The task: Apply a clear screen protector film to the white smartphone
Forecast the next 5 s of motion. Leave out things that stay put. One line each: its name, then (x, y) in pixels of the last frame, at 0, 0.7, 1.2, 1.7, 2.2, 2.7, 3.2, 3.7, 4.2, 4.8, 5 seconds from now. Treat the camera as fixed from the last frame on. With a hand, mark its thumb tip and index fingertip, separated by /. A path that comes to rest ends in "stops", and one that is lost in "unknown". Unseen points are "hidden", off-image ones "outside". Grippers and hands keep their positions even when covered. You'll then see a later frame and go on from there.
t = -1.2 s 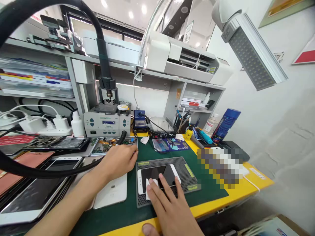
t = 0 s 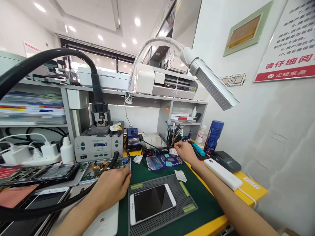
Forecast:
clear screen protector: hidden (165, 139) (166, 138) (164, 131) (139, 146) (131, 151) (135, 154) (139, 160) (145, 161) (145, 158) (143, 158)
clear protector backing film: hidden (165, 139) (166, 138) (164, 131) (139, 146) (131, 151) (135, 154) (139, 160) (145, 161) (138, 157) (131, 154)
left hand: (129, 173)/(128, 182) (130, 175)/(129, 185) (132, 176)/(130, 186) (130, 171)/(132, 176) (134, 157)/(136, 159) (132, 156)/(135, 159) (131, 157)/(134, 157) (134, 163)/(134, 163) (138, 164)/(135, 168) (140, 161)/(138, 166) (135, 159)/(132, 166)
right hand: (173, 147)/(174, 144) (168, 142)/(170, 141) (169, 140)/(170, 138) (173, 134)/(173, 135) (159, 145)/(154, 149) (156, 154)/(150, 159) (153, 154)/(154, 163) (148, 158)/(150, 169) (144, 166)/(145, 173) (147, 158)/(145, 165) (155, 149)/(152, 152)

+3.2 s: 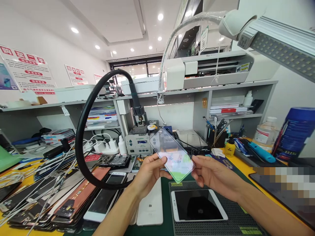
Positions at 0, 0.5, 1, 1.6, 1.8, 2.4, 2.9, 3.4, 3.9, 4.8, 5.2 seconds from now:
clear screen protector: (172, 154) (176, 160) (183, 162) (182, 159) (180, 159) (182, 166) (190, 168) (196, 171) (198, 172) (203, 191) (202, 199)
clear protector backing film: (172, 154) (176, 160) (183, 162) (175, 157) (167, 154) (170, 161) (165, 162) (143, 168) (138, 166) hidden hidden
left hand: (168, 156)/(171, 157) (172, 164)/(172, 162) (176, 165)/(173, 169) (177, 162)/(176, 167) (172, 159)/(170, 165) (177, 166)/(174, 163) (147, 147)/(163, 163) (130, 151)/(138, 164) (136, 156)/(133, 157) (174, 205)/(178, 170) (173, 214)/(176, 180)
right hand: (191, 156)/(193, 166) (186, 159)/(189, 171) (182, 167)/(184, 174) (185, 159)/(183, 166) (193, 150)/(189, 153) (188, 162)/(188, 166) (196, 158)/(198, 166) (199, 161)/(201, 165) (201, 162)/(203, 165) (205, 175)/(208, 179) (237, 210)/(209, 177)

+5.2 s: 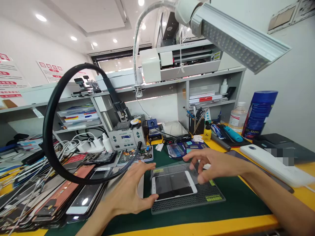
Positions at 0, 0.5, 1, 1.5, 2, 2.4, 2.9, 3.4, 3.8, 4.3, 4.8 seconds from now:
clear screen protector: (175, 179) (176, 183) (177, 184) (176, 184) (174, 184) stops
left hand: (151, 195)/(154, 167) (151, 201)/(155, 169) (155, 203)/(157, 170) (156, 204)/(157, 171) (155, 202)/(157, 174) (154, 200)/(157, 176) (153, 199)/(156, 181) (153, 200)/(155, 183) stops
right hand: (199, 183)/(183, 160) (199, 195)/(187, 171) (204, 196)/(190, 172) (205, 197)/(190, 169) (201, 195)/(187, 170) (199, 197)/(188, 176) (199, 196)/(194, 181) stops

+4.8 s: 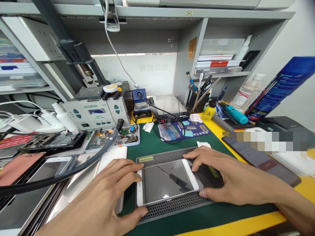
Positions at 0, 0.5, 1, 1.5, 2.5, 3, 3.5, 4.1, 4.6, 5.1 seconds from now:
left hand: (140, 206)/(142, 183) (138, 209)/(139, 186) (135, 209)/(141, 173) (135, 209)/(142, 170) (135, 203)/(142, 173) (133, 201)/(143, 173) (133, 200)/(144, 180) (134, 204)/(143, 183) (124, 209)/(143, 185) (120, 207)/(143, 174)
right hand: (203, 197)/(196, 174) (203, 193)/(195, 173) (204, 195)/(195, 174) (202, 191)/(195, 174) (202, 197)/(193, 174) (203, 201)/(194, 175) (205, 200)/(194, 176) (204, 199)/(194, 176) (206, 188)/(192, 166) (205, 179)/(191, 159)

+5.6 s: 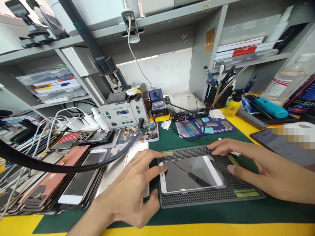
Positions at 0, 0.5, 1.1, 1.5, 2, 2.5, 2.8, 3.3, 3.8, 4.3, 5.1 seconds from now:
left hand: (150, 194)/(167, 173) (155, 192)/(174, 171) (156, 192)/(180, 176) (166, 190)/(188, 176) (173, 194)/(196, 180) (171, 192)/(198, 174) (147, 184)/(170, 170) (152, 188)/(175, 174) (157, 189)/(183, 176) (162, 190)/(187, 177) (169, 188)/(194, 175)
right hand: (227, 167)/(214, 153) (225, 163)/(214, 154) (231, 153)/(219, 148) (240, 149)/(230, 147) (242, 149)/(232, 148) (240, 149)/(231, 149) (240, 150)/(230, 150) (239, 149)/(229, 150) (242, 150)/(230, 151) (241, 150)/(228, 152) (239, 151)/(228, 154)

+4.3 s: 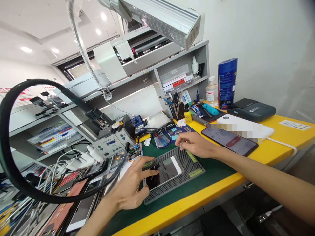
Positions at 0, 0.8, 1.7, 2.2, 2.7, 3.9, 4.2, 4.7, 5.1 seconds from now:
left hand: (142, 188)/(160, 175) (147, 186)/(164, 172) (152, 180)/(169, 169) (156, 178)/(172, 167) (158, 178)/(174, 167) (151, 176)/(167, 165) (156, 181)/(171, 168) (160, 180)/(176, 167) (161, 182)/(178, 170)

